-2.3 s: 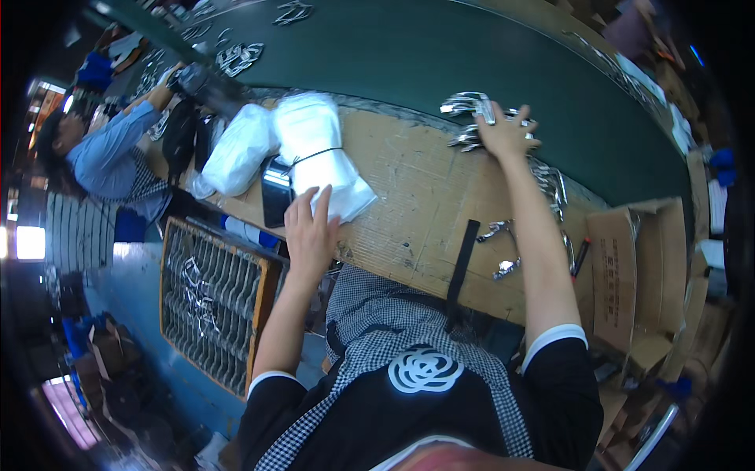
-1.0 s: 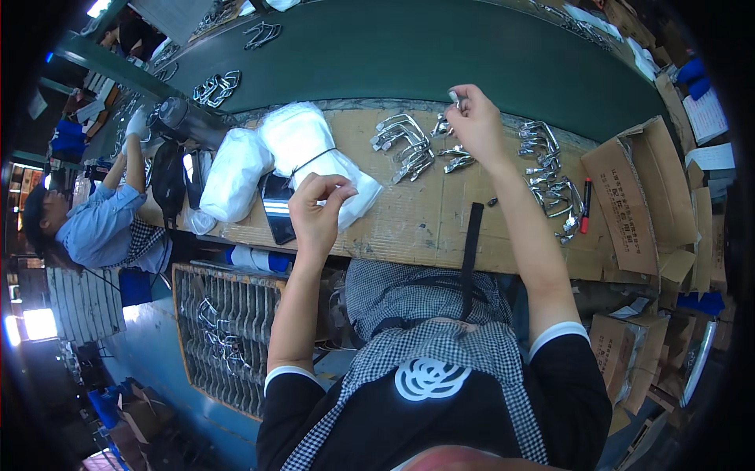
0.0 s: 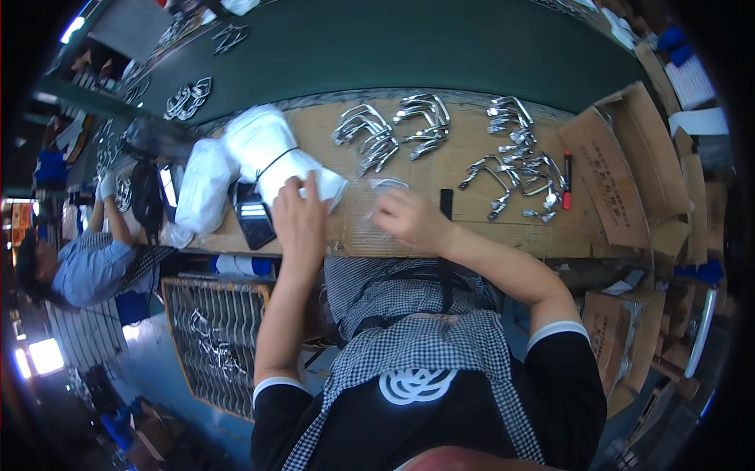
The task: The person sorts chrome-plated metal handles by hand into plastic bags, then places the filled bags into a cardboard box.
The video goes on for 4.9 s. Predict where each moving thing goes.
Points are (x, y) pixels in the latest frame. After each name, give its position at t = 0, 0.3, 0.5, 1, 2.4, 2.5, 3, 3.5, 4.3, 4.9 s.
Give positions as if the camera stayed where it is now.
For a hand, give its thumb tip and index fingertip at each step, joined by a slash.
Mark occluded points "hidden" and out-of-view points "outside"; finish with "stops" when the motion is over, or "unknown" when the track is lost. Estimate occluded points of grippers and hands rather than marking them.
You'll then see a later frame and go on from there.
chrome handle: (393, 188) (400, 208) (400, 208) hidden hidden hidden hidden hidden hidden hidden
chrome handle: hidden hidden (429, 122) (366, 175) hidden hidden hidden hidden hidden hidden
chrome handle: hidden hidden hidden hidden (372, 178) (362, 174) (378, 185) (390, 194) hidden hidden
chrome handle: hidden hidden hidden hidden hidden hidden (427, 122) (419, 124) (369, 200) (386, 200)
chrome handle: hidden hidden hidden hidden hidden hidden hidden hidden (424, 130) (413, 153)
clear plastic bag: hidden (321, 197) (322, 195) (344, 155) (373, 224) (373, 224) hidden hidden hidden hidden
clear plastic bag: hidden hidden hidden hidden (322, 178) (347, 151) (370, 200) (377, 201) hidden hidden
clear plastic bag: hidden hidden hidden hidden hidden hidden hidden (319, 194) (352, 194) (372, 207)
left hand: (322, 200)/(312, 174) (306, 189)/(298, 193) (308, 181)/(301, 177) (345, 195)/(343, 197) (341, 197)/(339, 199) (346, 198)/(341, 197) (294, 194)/(293, 177) (301, 182)/(295, 181) (354, 212)/(355, 215) (312, 181)/(304, 179)
right hand: (386, 229)/(381, 218) (431, 128)/(420, 118) (437, 112)/(428, 102) (373, 166)/(377, 174) (372, 135)/(371, 143) (372, 175)/(375, 173) (376, 227)/(364, 216) (423, 119)/(420, 109) (377, 231)/(376, 223) (405, 136)/(406, 129)

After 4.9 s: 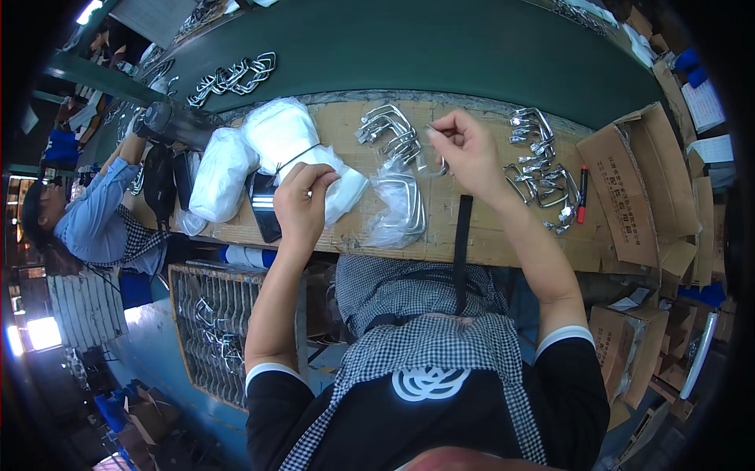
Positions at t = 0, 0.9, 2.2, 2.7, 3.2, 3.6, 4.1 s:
chrome handle: hidden hidden (391, 139) (400, 191) (338, 203) (396, 189) (407, 204)
clear plastic bag: (342, 188) (395, 203) hidden hidden hidden hidden hidden
clear plastic bag: hidden (348, 188) (392, 204) hidden hidden hidden hidden
clear plastic bag: hidden hidden (340, 191) (347, 186) (312, 208) (387, 192) (390, 205)
left hand: (335, 176)/(327, 173) (336, 172)/(325, 172) (319, 185)/(312, 185) (333, 179)/(333, 175) (370, 215)/(365, 221) (325, 185)/(321, 177) (316, 189)/(312, 187)
right hand: (432, 138)/(433, 131) (393, 153)/(383, 143) (398, 157)/(383, 150) (384, 120)/(387, 130) (378, 223)/(387, 222) (383, 240)/(381, 228) (406, 154)/(398, 150)

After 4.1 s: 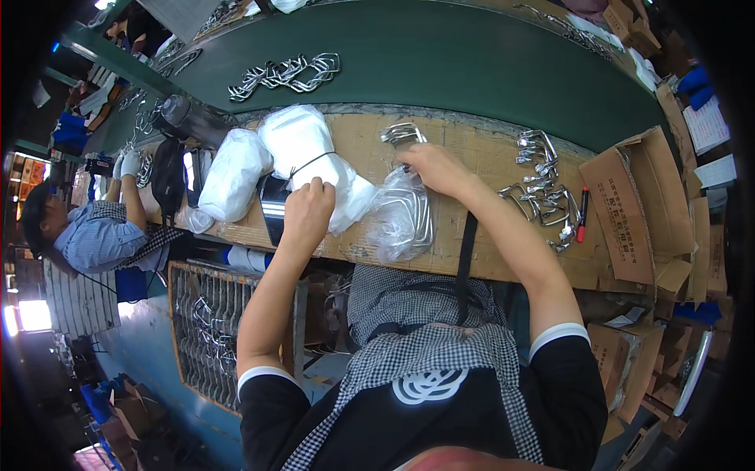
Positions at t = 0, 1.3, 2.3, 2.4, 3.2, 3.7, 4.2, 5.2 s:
chrome handle: (408, 159) (400, 204) (413, 216) hidden hidden hidden hidden hidden
chrome handle: hidden hidden hidden (417, 126) (393, 180) (381, 199) (409, 213) hidden
chrome handle: hidden hidden hidden hidden hidden (436, 153) (429, 156) (406, 202)
clear plastic bag: (349, 200) (358, 195) (399, 215) hidden hidden hidden hidden hidden
clear plastic bag: hidden hidden (348, 199) (350, 199) (357, 196) (370, 197) (395, 215) hidden
left hand: (327, 197)/(323, 195) (350, 189)/(353, 181) (326, 194)/(324, 192) (329, 190)/(324, 190) (347, 176)/(348, 177) (373, 207)/(373, 205) (335, 186)/(327, 188) (339, 181)/(334, 178)
right hand: (415, 169)/(407, 165) (406, 144)/(406, 149) (388, 146)/(397, 138) (405, 122)/(418, 119) (396, 133)/(399, 138) (399, 233)/(401, 224) (428, 177)/(420, 164) (400, 143)/(399, 146)

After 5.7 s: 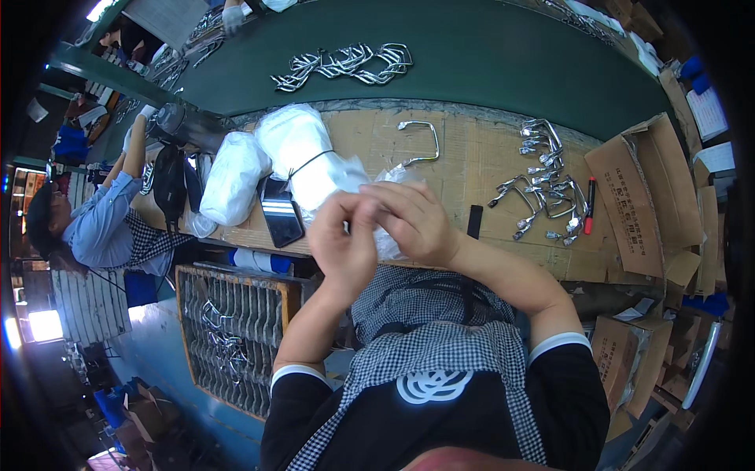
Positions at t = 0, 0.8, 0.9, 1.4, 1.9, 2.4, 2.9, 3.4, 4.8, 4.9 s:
chrome handle: (372, 198) (412, 210) hidden hidden hidden hidden hidden hidden hidden hidden
chrome handle: (432, 140) (424, 139) (425, 171) (398, 203) hidden hidden hidden hidden hidden hidden
chrome handle: hidden hidden (524, 195) (524, 195) (523, 188) (479, 180) (476, 173) (395, 179) hidden hidden
chrome handle: hidden hidden hidden hidden hidden (485, 156) (465, 185) (465, 185) (383, 175) (376, 196)
clear plastic bag: (363, 183) (396, 214) hidden hidden hidden hidden hidden hidden hidden hidden
clear plastic bag: hidden (348, 199) (350, 198) (378, 190) (393, 215) hidden hidden hidden hidden hidden
clear plastic bag: hidden hidden hidden hidden (335, 205) (341, 202) (340, 198) (347, 164) hidden hidden
clear plastic bag: hidden hidden hidden hidden hidden hidden hidden hidden (378, 146) (363, 171)
left hand: (377, 203)/(372, 206) (336, 181)/(327, 181) (340, 179)/(334, 178) (376, 212)/(376, 214) (318, 199)/(311, 192) (322, 187)/(312, 189) (324, 174)/(319, 172) (349, 194)/(351, 192) (361, 186)/(359, 191) (372, 193)/(368, 198)
right hand: (383, 218)/(386, 208) (420, 142)/(416, 134) (412, 132)/(412, 134) (397, 230)/(398, 223) (514, 218)/(506, 208) (480, 182)/(476, 172) (464, 150)/(466, 142) (393, 160)/(395, 166) (390, 178)/(394, 172) (387, 210)/(389, 200)

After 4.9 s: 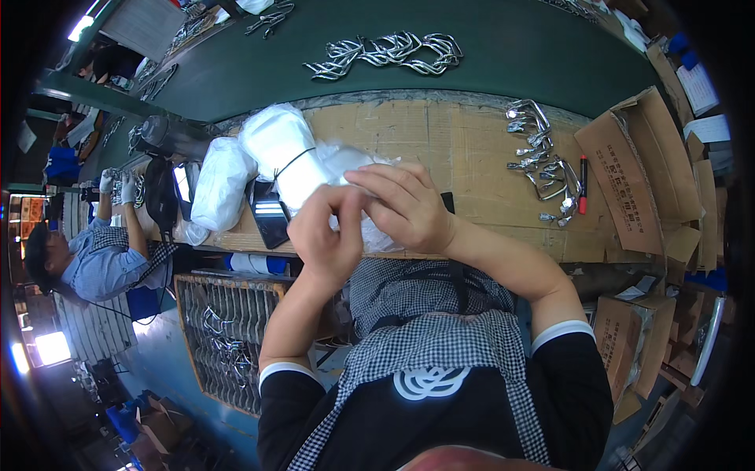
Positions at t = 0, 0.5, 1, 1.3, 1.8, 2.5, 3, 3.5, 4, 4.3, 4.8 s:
large bunch of chrome handles: (385, 53) (385, 53) (385, 53) (385, 53) (385, 53) (385, 53) (421, 50) (421, 59) (422, 109) (407, 136) (407, 136)
stack of bagged handles: (376, 230) (389, 202) (441, 204) (645, 155) (636, 176) (612, 147) hidden hidden hidden hidden hidden
left hand: (355, 186)/(352, 192) (403, 236)/(376, 202) (401, 233)/(415, 212) (548, 164)/(573, 116) (596, 159)/(618, 155) (597, 167)/(619, 159) (493, 164)/(513, 135) (393, 82)/(379, 60) (372, 153)/(371, 130) (302, 172)/(301, 154) (315, 185)/(315, 163)
right hand: (371, 202)/(372, 192) (375, 179)/(389, 165) (414, 199)/(406, 180) (627, 142)/(617, 105) (624, 164)/(624, 163) (619, 150)/(616, 157) (484, 44)/(489, 34) (434, 58)/(453, 43) (424, 114)/(438, 86) (478, 129)/(469, 120) (493, 122)/(489, 109)

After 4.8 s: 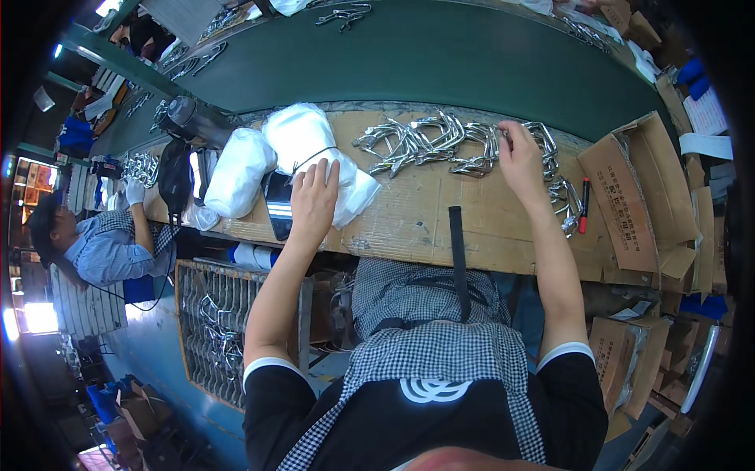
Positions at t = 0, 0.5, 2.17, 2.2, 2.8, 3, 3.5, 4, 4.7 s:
chrome handle: (505, 139) (487, 165) (417, 195) (431, 214) (431, 214) (431, 214) (431, 214) (431, 214) hidden
chrome handle: hidden hidden hidden hidden (466, 193) (417, 202) (415, 217) (406, 225) (425, 215)
clear plastic bag: hidden (353, 203) (415, 209) (421, 215) (421, 215) (421, 215) hidden hidden hidden
clear plastic bag: hidden hidden hidden hidden (364, 199) (366, 185) (367, 192) (390, 216) (408, 216)
left hand: (330, 184)/(333, 163) (328, 212)/(334, 202) (339, 219)/(336, 208) (337, 222)/(335, 212) (362, 195)/(361, 193) (387, 200)/(386, 200) (412, 230)/(409, 230) (409, 239)/(411, 237) (357, 201)/(347, 198)
right hand: (503, 140)/(500, 127) (486, 163)/(485, 149) (420, 219)/(414, 211) (427, 204)/(419, 194) (458, 135)/(457, 140) (418, 167)/(419, 170) (419, 234)/(428, 219) (423, 250)/(422, 237) (473, 147)/(468, 135)

